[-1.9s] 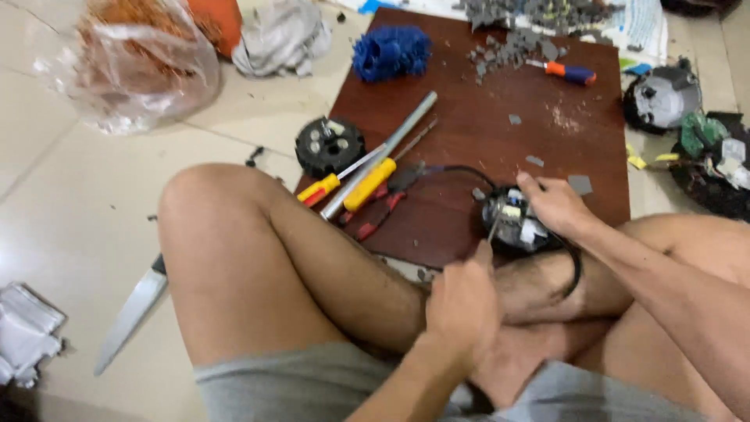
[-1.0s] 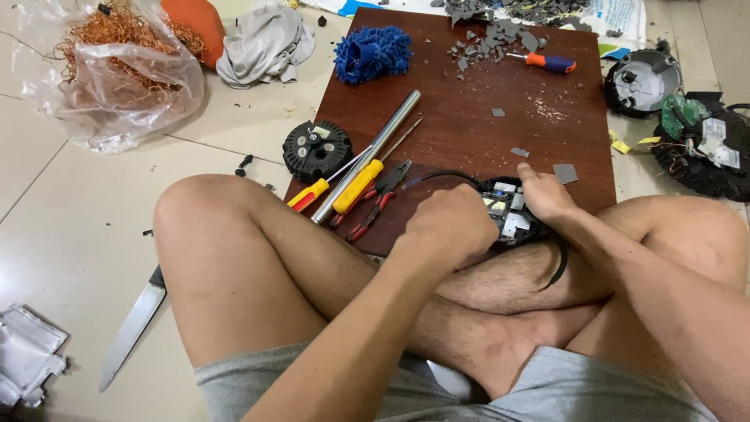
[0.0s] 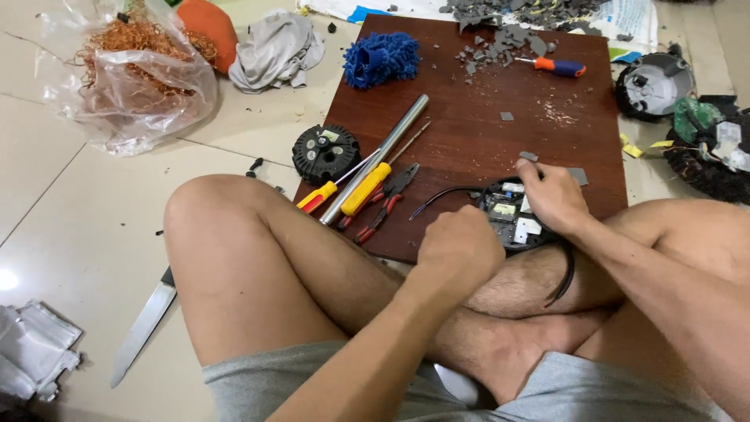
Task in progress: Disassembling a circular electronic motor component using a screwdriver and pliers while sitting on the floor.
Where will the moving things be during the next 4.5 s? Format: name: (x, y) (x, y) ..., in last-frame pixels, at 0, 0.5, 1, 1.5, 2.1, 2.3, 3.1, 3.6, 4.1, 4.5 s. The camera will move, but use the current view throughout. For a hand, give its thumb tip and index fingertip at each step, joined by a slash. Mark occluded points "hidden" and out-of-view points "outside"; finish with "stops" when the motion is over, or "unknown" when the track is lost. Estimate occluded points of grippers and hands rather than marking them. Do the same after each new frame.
round black motor component with circuit board and cables: (516, 215) (513, 219) (510, 215) (515, 209) (520, 200) stops
blue-handled screwdriver: (477, 227) (477, 229) (477, 230) (469, 230) (471, 256) (472, 255) (471, 250) (475, 236) (480, 252) (486, 256)
left hand: (480, 235)/(477, 236) (479, 207)/(473, 207) (474, 265)/(472, 245) (464, 246)/(469, 234) (466, 269)/(474, 253) (465, 270)/(472, 257) (458, 263)/(462, 255) (470, 248)/(476, 247) (471, 267)/(478, 267) (482, 266)/(492, 260)
right hand: (516, 160)/(519, 177) (515, 165)/(511, 187) (513, 163)/(512, 185) (535, 147)/(545, 180) (529, 176)/(548, 170) (518, 183)/(536, 167) (510, 179)/(542, 173) (515, 175)/(543, 173) (521, 173)/(545, 174) (511, 170)/(524, 174)

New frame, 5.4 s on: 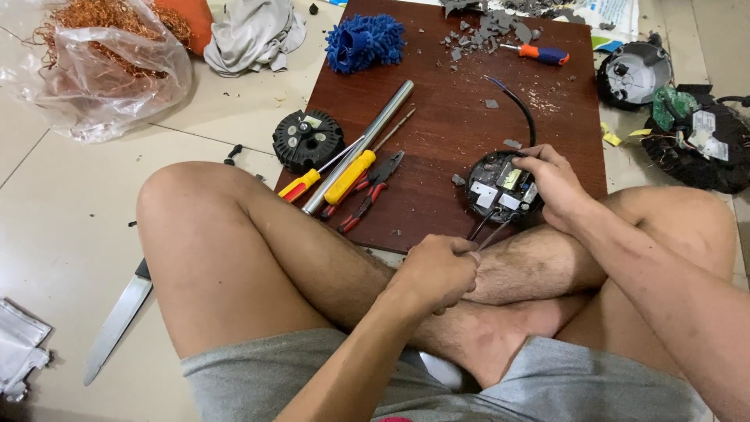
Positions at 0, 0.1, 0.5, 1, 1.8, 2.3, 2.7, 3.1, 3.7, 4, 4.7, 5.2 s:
round black motor component with circuit board and cables: (503, 188) (503, 187) (501, 187) (499, 190) (498, 200) (492, 202) (498, 203) (495, 202) (492, 207) (495, 204) (488, 206) (488, 207)
blue-handled screwdriver: (480, 246) (480, 246) (481, 245) (483, 244) (457, 223) (448, 210) (453, 217) (458, 223) (450, 204) (447, 211) (442, 222) (443, 228)
left hand: (469, 262)/(476, 249) (468, 264)/(475, 250) (465, 261)/(472, 250) (471, 256)/(477, 248) (450, 233)/(455, 229) (432, 209)/(429, 210) (466, 222)/(457, 217) (449, 252)/(451, 248) (439, 203)/(421, 204) (463, 203)/(459, 215) (435, 245)/(436, 241) (466, 225)/(465, 232)
right hand: (506, 161)/(510, 161) (505, 162)/(509, 161) (510, 161)/(514, 159) (513, 158)/(518, 155) (500, 165)/(505, 165) (488, 171)/(490, 169) (481, 163)/(486, 170) (483, 168)/(494, 174) (483, 172)/(494, 180) (471, 170)/(479, 176) (476, 177)/(489, 182) (471, 176)/(476, 182)

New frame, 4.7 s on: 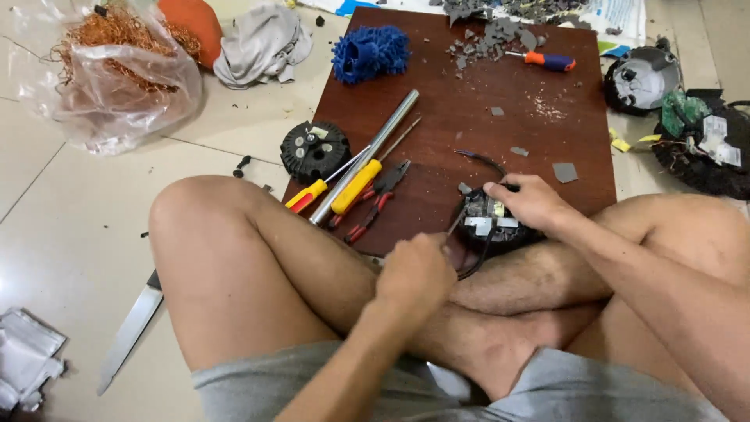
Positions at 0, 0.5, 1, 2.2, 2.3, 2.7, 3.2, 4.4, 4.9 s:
blue-handled screwdriver: (448, 237) (449, 242) (450, 246) (458, 235) (455, 235) (451, 239) (445, 243) (446, 250) (423, 237)
left hand: (441, 260)/(442, 255) (472, 240)/(471, 247) (444, 281)/(446, 273) (463, 258)/(461, 234) (452, 252)/(451, 241) (437, 234)/(434, 237) (440, 279)/(438, 264) (436, 290)/(443, 278) (417, 245)/(424, 241)
right hand: (482, 190)/(495, 195) (476, 189)/(482, 195) (479, 186)/(492, 185) (490, 184)/(512, 180) (491, 183)/(509, 184) (479, 183)/(484, 186) (476, 184)/(483, 188) (472, 186)/(479, 194) (473, 188)/(475, 189)

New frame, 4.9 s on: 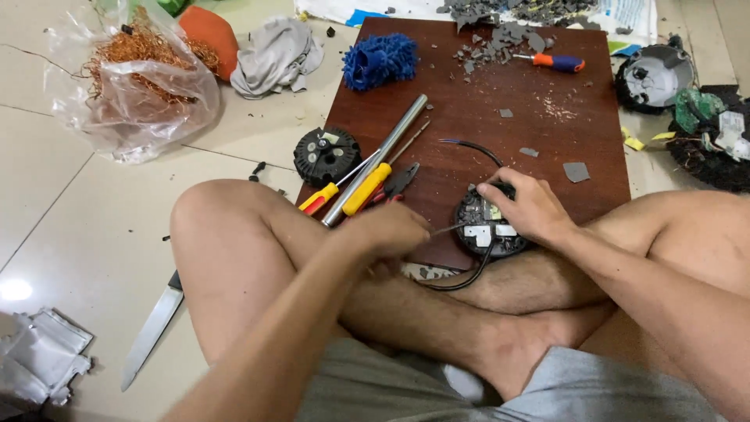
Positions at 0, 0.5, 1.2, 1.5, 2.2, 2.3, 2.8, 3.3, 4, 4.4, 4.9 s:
round black motor component with circuit board and cables: (492, 224) (492, 219) (490, 220) (493, 219) (493, 217) (496, 217) (499, 214) (505, 216) (502, 218) (507, 212) (511, 209)
blue-handled screwdriver: (431, 233) (446, 241) (442, 226) (447, 232) (459, 246) (462, 244) (468, 247) (460, 238) (465, 237) (467, 252) (462, 242)
left hand: (425, 241)/(432, 237) (431, 265)/(435, 259) (412, 237)/(410, 237) (450, 229)/(449, 237) (453, 277)/(455, 274) (456, 279)/(458, 273) (464, 286)/(470, 260) (445, 253)/(453, 248) (448, 241)/(438, 249) (453, 284)/(467, 276) (447, 279)/(456, 251)
right hand: (481, 184)/(483, 185) (478, 182)/(481, 185) (482, 183)/(484, 185) (474, 182)/(478, 186) (474, 181)/(485, 190) (476, 179)/(487, 188) (477, 178)/(488, 188) (484, 181)/(491, 182) (487, 178)/(495, 181) (493, 172)/(507, 181) (507, 165)/(526, 169)

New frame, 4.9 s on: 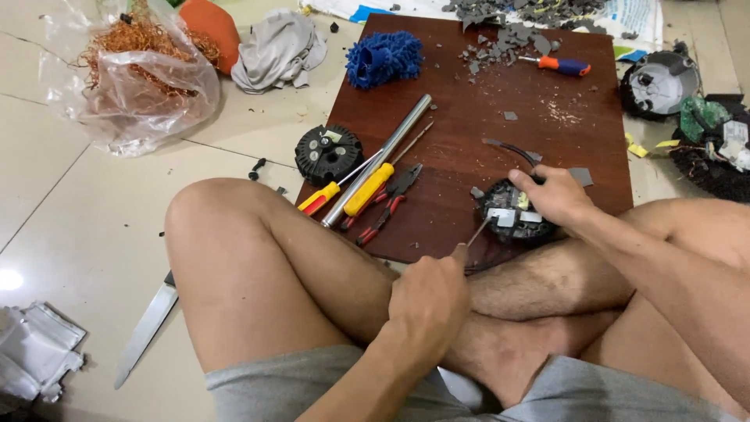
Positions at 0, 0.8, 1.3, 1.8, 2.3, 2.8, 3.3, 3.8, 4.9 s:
round black motor component with circuit board and cables: (516, 212) (524, 207) (520, 200) (527, 201) (533, 199) (525, 202) (529, 207) (524, 204) (522, 198)
blue-handled screwdriver: (468, 245) (478, 231) (479, 247) (487, 249) (500, 233) hidden hidden hidden (462, 231)
left hand: (452, 283)/(461, 254) (465, 262)/(475, 246) (468, 274)/(468, 254) (480, 261)/(489, 248) (481, 270)/(491, 238) (494, 228)/(498, 232) (524, 168)/(492, 197) (485, 225)/(486, 225) (452, 240)/(467, 246)
right hand: (513, 168)/(531, 173) (534, 167)/(551, 172) (535, 160)/(548, 166) (538, 168)/(561, 175) (543, 162)/(564, 167) (533, 170)/(548, 172) (528, 176)/(543, 173) (535, 171)/(554, 177) (540, 169)/(555, 178)

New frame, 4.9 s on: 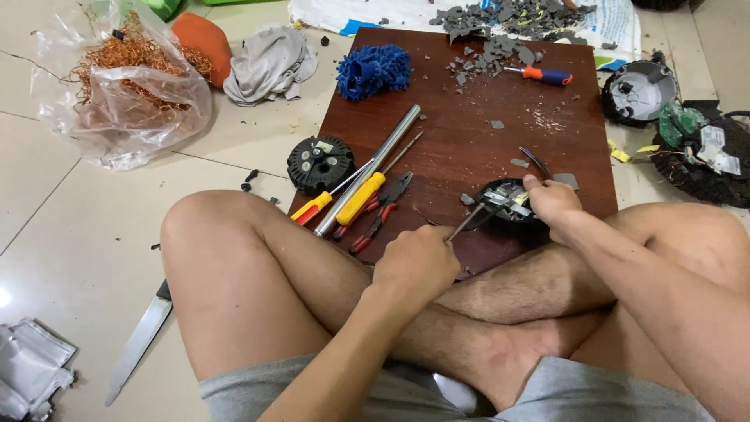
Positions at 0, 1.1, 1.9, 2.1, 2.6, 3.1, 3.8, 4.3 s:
round black motor component with circuit board and cables: (510, 205) (499, 208) (508, 210) (506, 210) (504, 216) (531, 188) stops
blue-handled screwdriver: (450, 238) (464, 267) (466, 264) (464, 258) (465, 253) (434, 245) (411, 224) (411, 224)
left hand: (439, 248)/(455, 252) (469, 275)/(474, 262) (456, 286)/(461, 273) (445, 275)/(452, 267) (449, 261)/(460, 263) (443, 255)/(438, 249) (366, 189)/(351, 189) (368, 215)/(351, 198)
right hand: (526, 176)/(541, 185) (518, 179)/(521, 191) (523, 191)/(519, 184) (517, 187)/(512, 172) (501, 176)/(522, 187) (532, 165)/(552, 175) (555, 153)/(574, 171) (542, 159)/(573, 168)

